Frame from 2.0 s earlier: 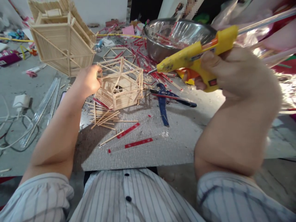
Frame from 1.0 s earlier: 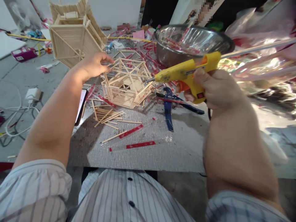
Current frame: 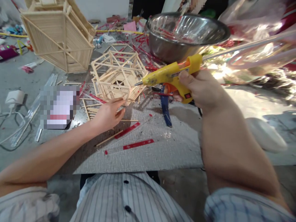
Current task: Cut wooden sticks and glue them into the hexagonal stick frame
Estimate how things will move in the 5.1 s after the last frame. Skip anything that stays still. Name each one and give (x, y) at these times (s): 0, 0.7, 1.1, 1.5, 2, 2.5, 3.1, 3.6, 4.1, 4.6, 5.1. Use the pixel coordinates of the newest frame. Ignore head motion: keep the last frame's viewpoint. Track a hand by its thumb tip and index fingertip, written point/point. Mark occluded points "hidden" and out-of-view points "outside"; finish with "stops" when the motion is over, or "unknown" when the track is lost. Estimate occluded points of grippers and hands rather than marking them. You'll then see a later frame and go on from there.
yellow hot glue gun: (175, 75) (173, 75) (174, 75) (175, 75) (178, 74) (188, 61) (191, 58) stops
open hexagonal stick frame: (118, 78) (118, 77) (118, 77) (119, 78) (119, 77) (119, 71) (117, 61) stops
red and clear plastic wrapper: (164, 94) (164, 94) (164, 94) (164, 94) (164, 94) (164, 94) (164, 94) (164, 91) (168, 108) (182, 118) (182, 118)
left hand: (123, 109)/(127, 104) (122, 112)/(128, 105) (123, 109)/(131, 103) (130, 108)/(137, 100) (131, 106)/(135, 101) (122, 98)/(125, 99) (118, 100)/(118, 103) (148, 102)/(146, 99) (145, 111)/(146, 113) (143, 92)/(145, 91) (135, 97)/(138, 98)
right hand: (181, 73)/(170, 83) (177, 74)/(167, 82) (178, 73)/(167, 80) (179, 75)/(171, 81) (182, 74)/(176, 83) (206, 47)/(176, 67) (209, 48)/(183, 68) (209, 47)/(182, 66) (210, 48)/(182, 70) (208, 47)/(182, 69) (208, 47)/(181, 65)

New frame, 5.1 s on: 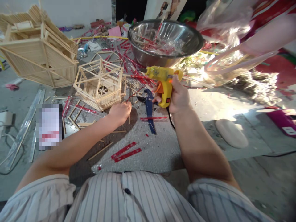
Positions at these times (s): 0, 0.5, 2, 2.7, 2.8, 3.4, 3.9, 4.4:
short wooden stick: hidden hidden hidden hidden (127, 100) (103, 93) (104, 95) (104, 95)
left hand: (123, 109)/(127, 108) (135, 106)/(138, 99) (130, 106)/(132, 105) (129, 110)/(133, 110) (123, 107)/(124, 108) (102, 95)/(102, 96) (103, 98)/(102, 98) (103, 97)/(102, 98)
right hand: (176, 72)/(158, 83) (177, 72)/(159, 82) (173, 72)/(157, 80) (175, 74)/(158, 82) (174, 74)/(158, 83) (174, 75)/(157, 84) (172, 77)/(156, 84) (172, 78)/(156, 84)

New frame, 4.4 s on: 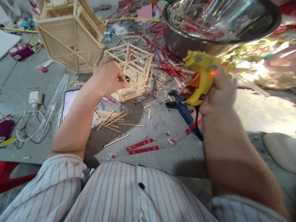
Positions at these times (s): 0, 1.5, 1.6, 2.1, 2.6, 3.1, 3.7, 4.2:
short wooden stick: (127, 83) (126, 83) (126, 83) (127, 83) (121, 78) (114, 72) hidden hidden
right hand: (219, 67)/(194, 74) (225, 63)/(195, 75) (223, 64)/(194, 75) (222, 65)/(194, 75) (221, 64)/(194, 75) (218, 67)/(192, 76) (208, 72)/(190, 76) (208, 71)/(189, 76)

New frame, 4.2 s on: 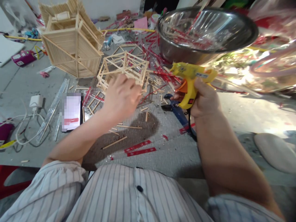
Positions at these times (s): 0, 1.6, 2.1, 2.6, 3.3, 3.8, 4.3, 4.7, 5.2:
yellow hot glue gun: (191, 76) hidden (166, 90) (165, 91) (165, 90) (167, 90) (169, 89) stops
left hand: (141, 97)/(137, 99) (131, 87)/(129, 90) (131, 87)/(129, 90) (132, 87)/(130, 90) (132, 88)/(129, 91) (131, 87)/(130, 90) (131, 87)/(130, 90) (131, 87)/(128, 91) (131, 87)/(127, 89)

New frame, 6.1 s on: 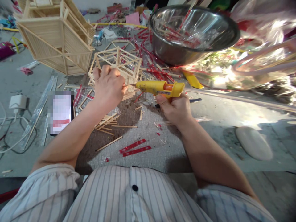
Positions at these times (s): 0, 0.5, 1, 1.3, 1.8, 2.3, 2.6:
yellow hot glue gun: (160, 90) (165, 87) (180, 79) (192, 73) stops
short wooden stick: (138, 108) (138, 108) (138, 108) (139, 107) (140, 106) (138, 105) (134, 88)
left hand: (125, 86)/(121, 88) (124, 86)/(122, 89) (129, 86)/(127, 87) (137, 109)/(137, 109) (136, 106)/(136, 106) (133, 106)/(133, 108) (131, 88)/(129, 92)
right hand: (155, 95)/(157, 100) (160, 93)/(163, 102) unknown

